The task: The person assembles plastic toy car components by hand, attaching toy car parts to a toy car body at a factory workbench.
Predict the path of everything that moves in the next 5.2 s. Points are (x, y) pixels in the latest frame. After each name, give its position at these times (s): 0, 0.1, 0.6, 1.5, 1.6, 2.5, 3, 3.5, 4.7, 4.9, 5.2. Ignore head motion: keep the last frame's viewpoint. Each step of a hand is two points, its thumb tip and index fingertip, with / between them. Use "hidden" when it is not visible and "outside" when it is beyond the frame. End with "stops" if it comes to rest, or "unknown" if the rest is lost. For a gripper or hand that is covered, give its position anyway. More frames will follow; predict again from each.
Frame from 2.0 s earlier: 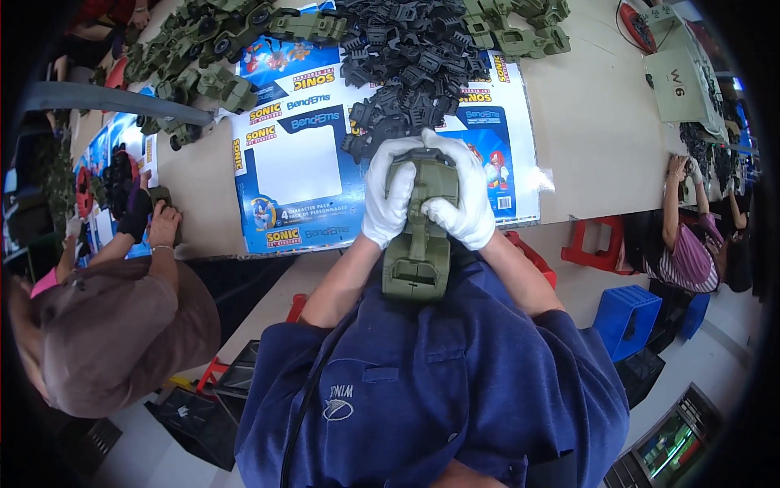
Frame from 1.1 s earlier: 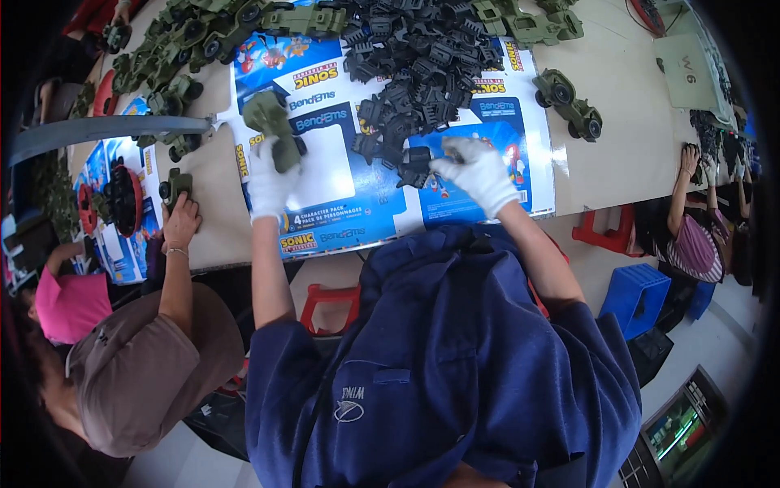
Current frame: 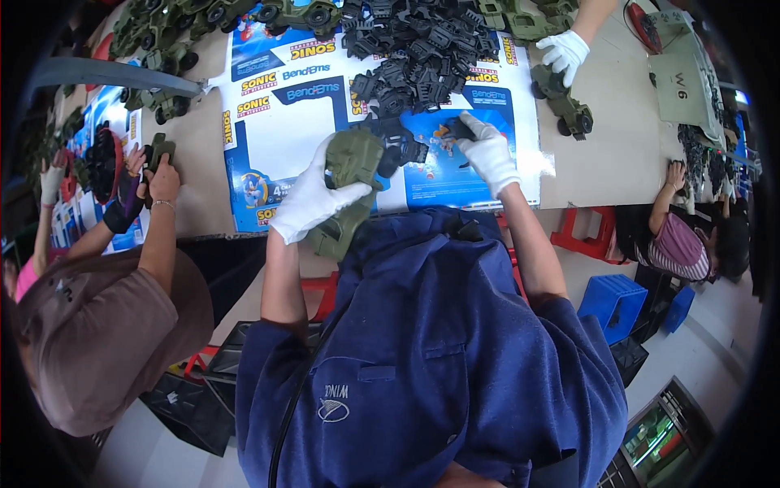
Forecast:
green toy car: (346, 193) (357, 203) (380, 212) (405, 195) (406, 205) (604, 78) (604, 78) (604, 78) hidden hidden hidden
green toy car: (157, 156) (157, 156) (157, 156) (157, 156) (157, 156) (270, 112) (340, 155) (341, 186) (419, 178) (430, 197) (430, 202)
black plastic grille part: (458, 129) (448, 125) (425, 130) (412, 113) (415, 120) hidden hidden hidden hidden hidden hidden
black plastic grille part: hidden hidden hidden hidden hidden hidden (462, 143) (454, 143) (429, 102) (424, 114) (427, 134)
left hand: (367, 188)/(338, 138) (381, 197)/(359, 139) (412, 191)/(395, 147) (414, 154)/(400, 99) (409, 148)/(408, 111) (269, 101)/(221, 121) (357, 171)/(326, 121) (350, 185)/(323, 142) (432, 165)/(404, 118) (427, 157)/(401, 99) (411, 136)/(418, 128)
right hand: (456, 137)/(465, 113) (452, 135)/(445, 106) (444, 142)/(419, 117) (414, 192)/(416, 104) (406, 199)/(420, 110) (453, 133)/(470, 113) (465, 150)/(462, 138) (465, 157)/(460, 132) (431, 166)/(436, 93) (421, 187)/(428, 96) (413, 196)/(435, 120)

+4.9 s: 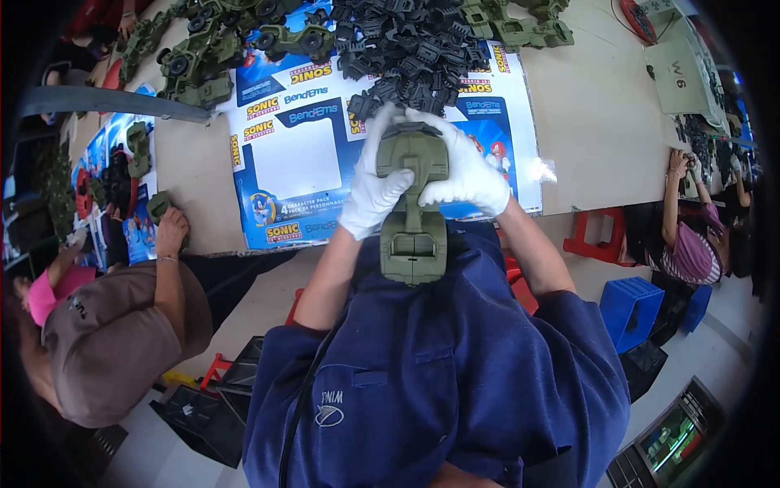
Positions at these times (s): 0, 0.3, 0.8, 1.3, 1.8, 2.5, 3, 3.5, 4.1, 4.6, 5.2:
green toy car: (413, 205) (414, 211) (627, 59) (627, 59) (627, 59) (627, 59) hidden hidden hidden hidden hidden
green toy car: (296, 41) (296, 41) (298, 42) (313, 130) (328, 171) (367, 202) (387, 215) (397, 206) stops
black plastic grille part: (413, 128) (418, 147) hidden hidden hidden hidden hidden hidden hidden hidden hidden
black plastic grille part: hidden hidden hidden (427, 145) (461, 158) (429, 151) (425, 154) (429, 142) (435, 140) (430, 140) (411, 132)
left hand: (415, 169)/(392, 115) (401, 150)/(410, 141) (307, 65)/(299, 26) (309, 173)/(286, 154) (314, 158)/(279, 164) (389, 212)/(359, 163) (423, 218)/(375, 169) (434, 208)/(389, 164) (435, 202)/(387, 158) (437, 198)/(388, 158) (404, 188)/(405, 115)
right hand: (415, 199)/(418, 110) (408, 207)/(424, 133) (530, 120)/(549, 116) (418, 151)/(428, 135) (463, 174)/(475, 143) (441, 161)/(432, 137) (444, 165)/(424, 141) (448, 152)/(425, 130) (453, 148)/(432, 127) (443, 163)/(430, 128) (421, 200)/(422, 115)

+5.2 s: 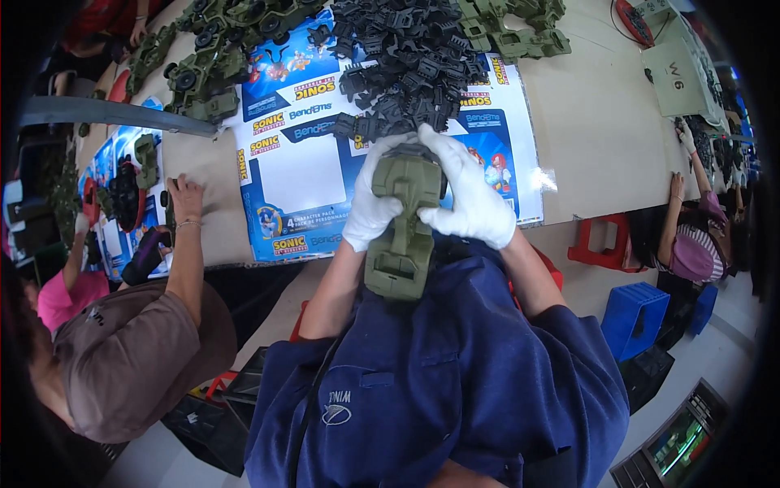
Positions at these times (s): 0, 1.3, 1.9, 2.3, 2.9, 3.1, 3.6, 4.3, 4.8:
green toy car: (403, 222) (583, 70) (583, 70) hidden hidden hidden hidden hidden hidden
green toy car: hidden (238, 76) (363, 149) (391, 200) (362, 211) (384, 215) (392, 231) (407, 222) (404, 231)
green toy car: hidden (256, 121) (321, 124) stops
black plastic grille part: hidden hidden hidden hidden (451, 123) (452, 135) (441, 151) (434, 131) (425, 165)
left hand: (404, 206)/(406, 133) (240, 101)/(213, 94) (346, 192)/(373, 192) (388, 197)/(382, 160) (380, 200)/(371, 168) (404, 205)/(404, 168) (428, 201)/(428, 177) (439, 189)/(428, 152) (419, 183)/(419, 157)
right hand: (423, 215)/(422, 134) (492, 142)/(502, 132) (414, 150)/(414, 120) (405, 167)/(388, 151) (450, 141)/(456, 106) (456, 147)/(453, 118) (466, 168)/(441, 148) (441, 198)/(434, 125) (417, 219)/(437, 153)

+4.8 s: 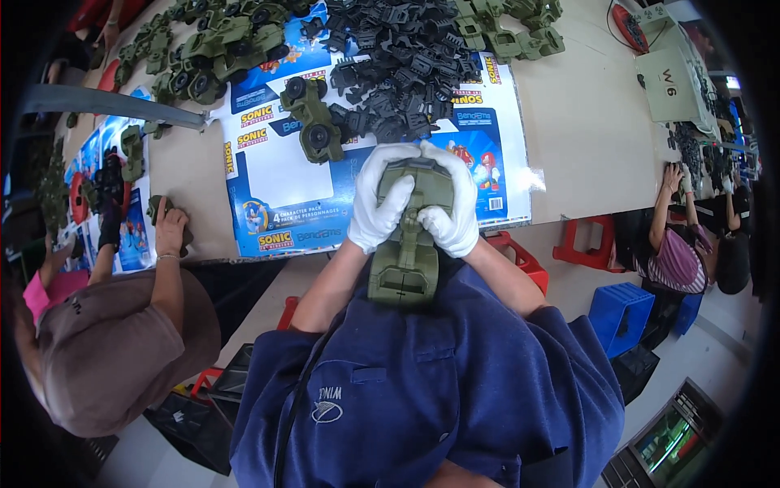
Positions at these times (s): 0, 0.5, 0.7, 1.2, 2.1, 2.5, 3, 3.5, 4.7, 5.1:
green toy car: (409, 232) (561, 103) (607, 94) (607, 94) hidden hidden hidden hidden hidden hidden
green toy car: (312, 118) (314, 118) (310, 122) (327, 177) (352, 209) (384, 217) (384, 217) (404, 213) (615, 66) (615, 66)
green toy car: hidden hidden hidden hidden hidden hidden hidden hidden (230, 45) (290, 89)
green toy car: hidden hidden hidden hidden hidden hidden hidden hidden (260, 52) (325, 97)
black plastic grille part: hidden hidden hidden (427, 128) (423, 131) (424, 145) (423, 144) (406, 137) hidden hidden
left hand: (411, 180)/(412, 154) (320, 107)/(276, 114) (321, 109)/(307, 105) (332, 187)/(287, 138) (375, 201)/(362, 159) (409, 208)/(397, 174) (408, 208)/(400, 175) (405, 184)/(393, 128) (253, 57)/(227, 31) (308, 109)/(272, 80)
right hand: (409, 217)/(430, 150) (543, 133)/(566, 133) (450, 143)/(463, 124) (432, 135)/(433, 118) (438, 144)/(425, 119) (443, 159)/(413, 136) (443, 160)/(415, 133) (409, 212)/(411, 123) (493, 176)/(502, 162) (458, 148)/(460, 133)

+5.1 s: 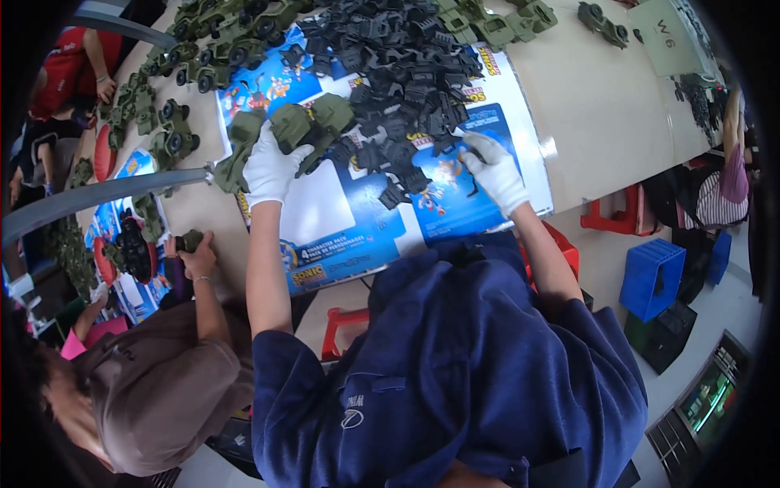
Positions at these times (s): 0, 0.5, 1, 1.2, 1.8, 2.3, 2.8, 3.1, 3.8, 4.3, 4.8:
green toy car: (285, 129) (338, 215) (361, 240) (363, 243) (362, 229) (357, 236) (475, 232) (476, 238) (482, 221) (502, 235) (474, 229)
green toy car: (323, 128) (315, 142) stops
green toy car: (239, 152) (269, 145) stops
black plastic grille part: hidden (425, 127) (425, 126) (447, 133) (479, 153) (486, 145) (479, 144) (479, 155) (476, 145) (485, 163) (465, 161)
left hand: (309, 147)/(265, 125) (366, 211)/(322, 218) (376, 224)/(335, 212) (376, 225)/(335, 211) (371, 212)/(343, 199) (353, 217)/(326, 204) (495, 220)/(470, 171) (503, 223)/(476, 182) (505, 213)/(453, 154) (509, 230)/(474, 147) (464, 171)/(468, 162)
right hand: (469, 154)/(467, 137) (429, 136)/(432, 120) (423, 140)/(428, 106) (449, 146)/(447, 116) (473, 166)/(488, 140) (473, 184)/(463, 167) (508, 148)/(484, 132) (511, 165)/(477, 148) (494, 217)/(480, 133) (503, 238)/(502, 146) (479, 194)/(482, 156)

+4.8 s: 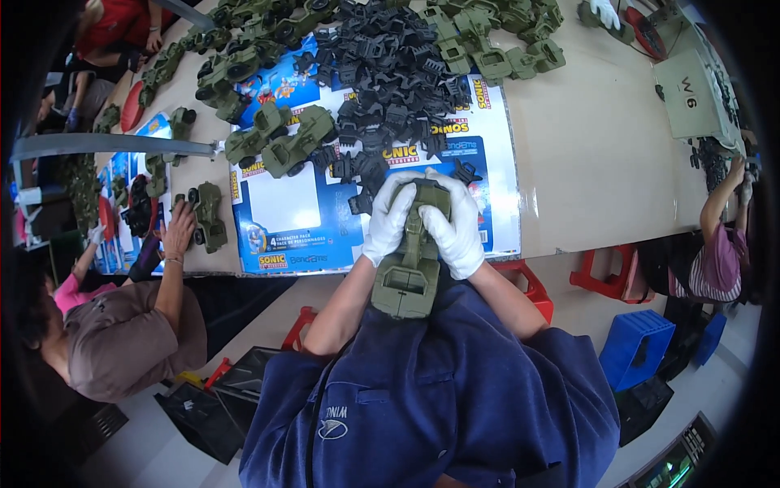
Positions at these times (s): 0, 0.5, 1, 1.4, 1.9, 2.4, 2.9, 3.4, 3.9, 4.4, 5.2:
green toy car: (412, 248) (692, 189) (692, 189) (692, 189) (692, 189) (692, 189) (692, 189) (692, 189) (692, 189) hidden hidden
green toy car: (299, 142) (299, 133) (287, 156) (366, 218) (430, 248) (430, 258) (464, 264) (452, 272) (569, 160) (643, 121) (643, 121)
green toy car: (256, 134) (256, 134) (256, 134) (256, 134) (256, 134) (256, 134) (256, 134) (256, 134) (256, 134) (275, 124) (282, 180)
black plastic grille part: (464, 173) (464, 173) (490, 168) (490, 171) (462, 175) (462, 189) hidden hidden hidden hidden hidden
left hand: (413, 190)/(423, 183) (310, 147)/(287, 121) (297, 159)/(292, 151) (365, 214)/(363, 199) (446, 237)/(440, 199) (447, 242)/(441, 206) (392, 224)/(406, 164) (377, 190)/(394, 172) (322, 138)/(311, 132) (284, 137)/(262, 115) (298, 181)/(290, 167)
right hand: (420, 214)/(435, 179) (534, 161)/(550, 160) (477, 171)/(494, 156) (488, 182)/(498, 154) (477, 183)/(452, 162) (478, 198)/(460, 163) (423, 243)/(434, 167) (404, 212)/(418, 177) (575, 174)/(566, 181) (415, 190)/(432, 156) (443, 160)/(458, 140)

